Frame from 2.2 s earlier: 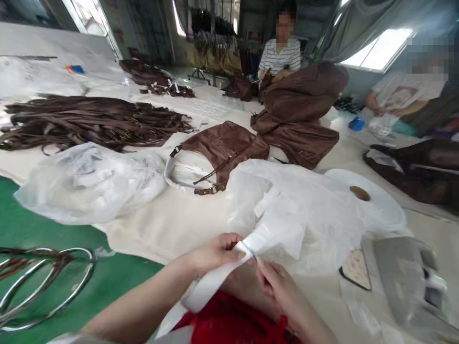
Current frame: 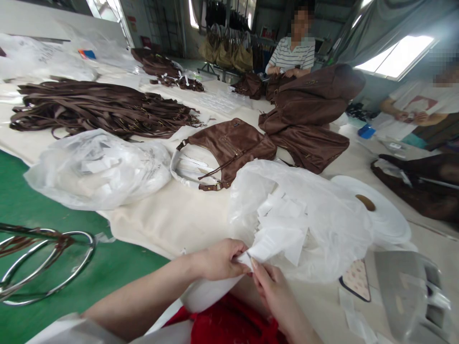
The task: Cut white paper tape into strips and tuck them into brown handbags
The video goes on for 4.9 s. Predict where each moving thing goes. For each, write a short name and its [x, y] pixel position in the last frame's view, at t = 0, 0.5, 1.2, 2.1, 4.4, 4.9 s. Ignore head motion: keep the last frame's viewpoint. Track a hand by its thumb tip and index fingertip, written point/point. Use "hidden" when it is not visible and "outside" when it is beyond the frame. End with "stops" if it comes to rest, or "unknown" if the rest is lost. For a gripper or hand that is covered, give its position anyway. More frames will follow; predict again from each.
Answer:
small snips with red ribbon: [260, 260] [262, 255] [271, 263] [248, 271] [243, 263] [243, 272]
bundle of white paper tape: [217, 285] [215, 284] [210, 275] [209, 271] [202, 283] [200, 283]
left hand: [249, 273]/[248, 271] [250, 272]/[249, 265] [242, 251]/[239, 235] [233, 255]/[236, 256] [238, 275]/[238, 282] [235, 275]/[237, 285]

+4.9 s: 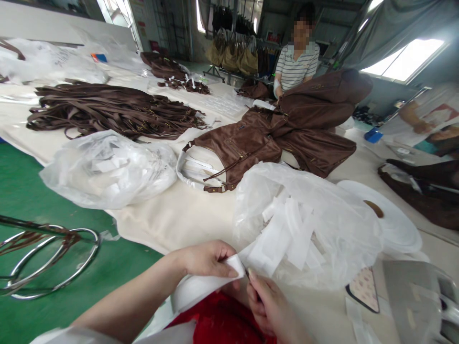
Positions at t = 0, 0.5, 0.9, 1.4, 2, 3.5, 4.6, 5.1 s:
small snips with red ribbon: [248, 276] [243, 262] [270, 228] [318, 254] [289, 218] hidden [280, 257] [279, 259]
bundle of white paper tape: [205, 286] [206, 286] [220, 264] [208, 247] [218, 242] [242, 251] [236, 253] [225, 257]
clear plastic bag of cut white strips: [306, 225] [306, 225] [306, 225] [306, 225] [298, 213] [310, 234] stops
left hand: [241, 279]/[242, 289] [244, 283]/[245, 292] [246, 259]/[246, 263] [237, 230]/[231, 235] [247, 227]/[237, 233] [256, 251]/[248, 254] [269, 237]/[265, 237] [255, 246]/[253, 249]
right hand: [250, 268]/[252, 298] [248, 256]/[250, 282] [270, 217]/[265, 239] [301, 254]/[301, 262] [296, 224]/[291, 223] unknown

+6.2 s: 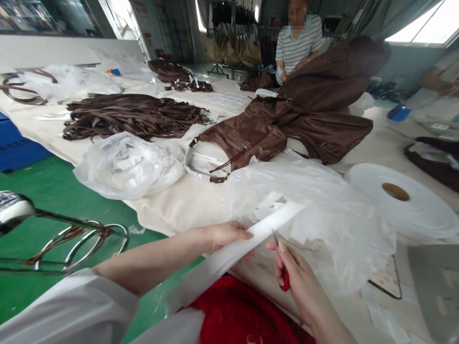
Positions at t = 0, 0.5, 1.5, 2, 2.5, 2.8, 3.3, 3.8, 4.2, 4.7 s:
small snips with red ribbon: [278, 247] [276, 254] [269, 250] [268, 251] [269, 250] [270, 247] [271, 253] [269, 254] [267, 253] [265, 251]
right hand: [280, 242]/[269, 249] [275, 247]/[269, 265] [264, 242]/[264, 255] [263, 242]/[264, 255] [264, 241]/[263, 255] [265, 239]/[264, 251] [266, 244]/[266, 257] [265, 246]/[264, 261] [264, 246]/[263, 261] [261, 245]/[261, 261]

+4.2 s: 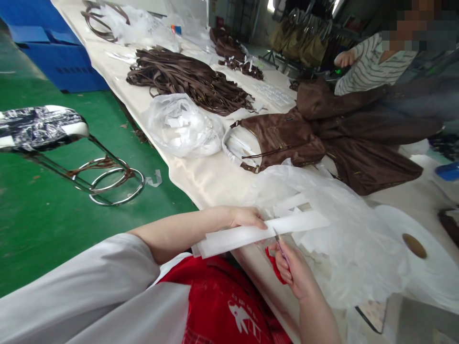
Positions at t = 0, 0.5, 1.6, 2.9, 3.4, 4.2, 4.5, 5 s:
small snips with red ribbon: [279, 245] [278, 243] [274, 236] [289, 235] [280, 242] [276, 239] [272, 235] [272, 234]
right hand: [280, 238]/[271, 250] [278, 236]/[269, 249] [276, 230]/[270, 245] [290, 226]/[281, 239] [284, 240]/[277, 257] [278, 234]/[273, 251] [276, 231]/[272, 249] [274, 231]/[272, 248]

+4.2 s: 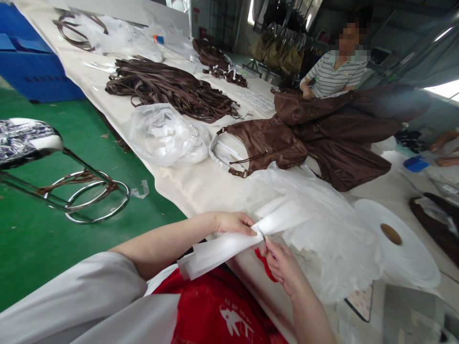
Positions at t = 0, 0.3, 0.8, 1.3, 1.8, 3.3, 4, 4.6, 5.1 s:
right hand: [267, 237]/[264, 255] [265, 234]/[263, 252] [263, 234]/[263, 252] [260, 231]/[262, 250] [266, 237]/[266, 255] [272, 245]/[269, 264] [272, 242]/[266, 260] [273, 241]/[269, 261] [266, 236]/[263, 254]

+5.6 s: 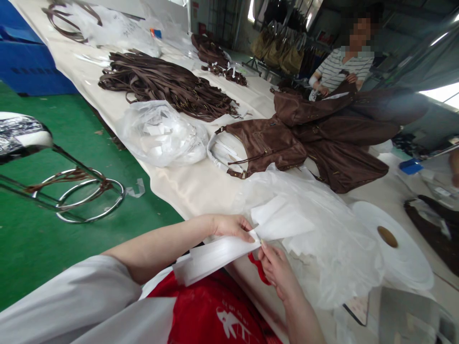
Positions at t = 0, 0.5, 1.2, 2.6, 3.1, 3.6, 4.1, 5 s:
small snips with red ribbon: [262, 246] [259, 242] [275, 239] [278, 243] [266, 250] [266, 250] [263, 247] [260, 243]
right hand: [263, 241]/[262, 259] [259, 236]/[259, 256] [275, 231]/[272, 248] [280, 235]/[273, 251] [269, 246]/[265, 267] [269, 246]/[263, 263] [265, 241]/[261, 260] [262, 241]/[259, 258]

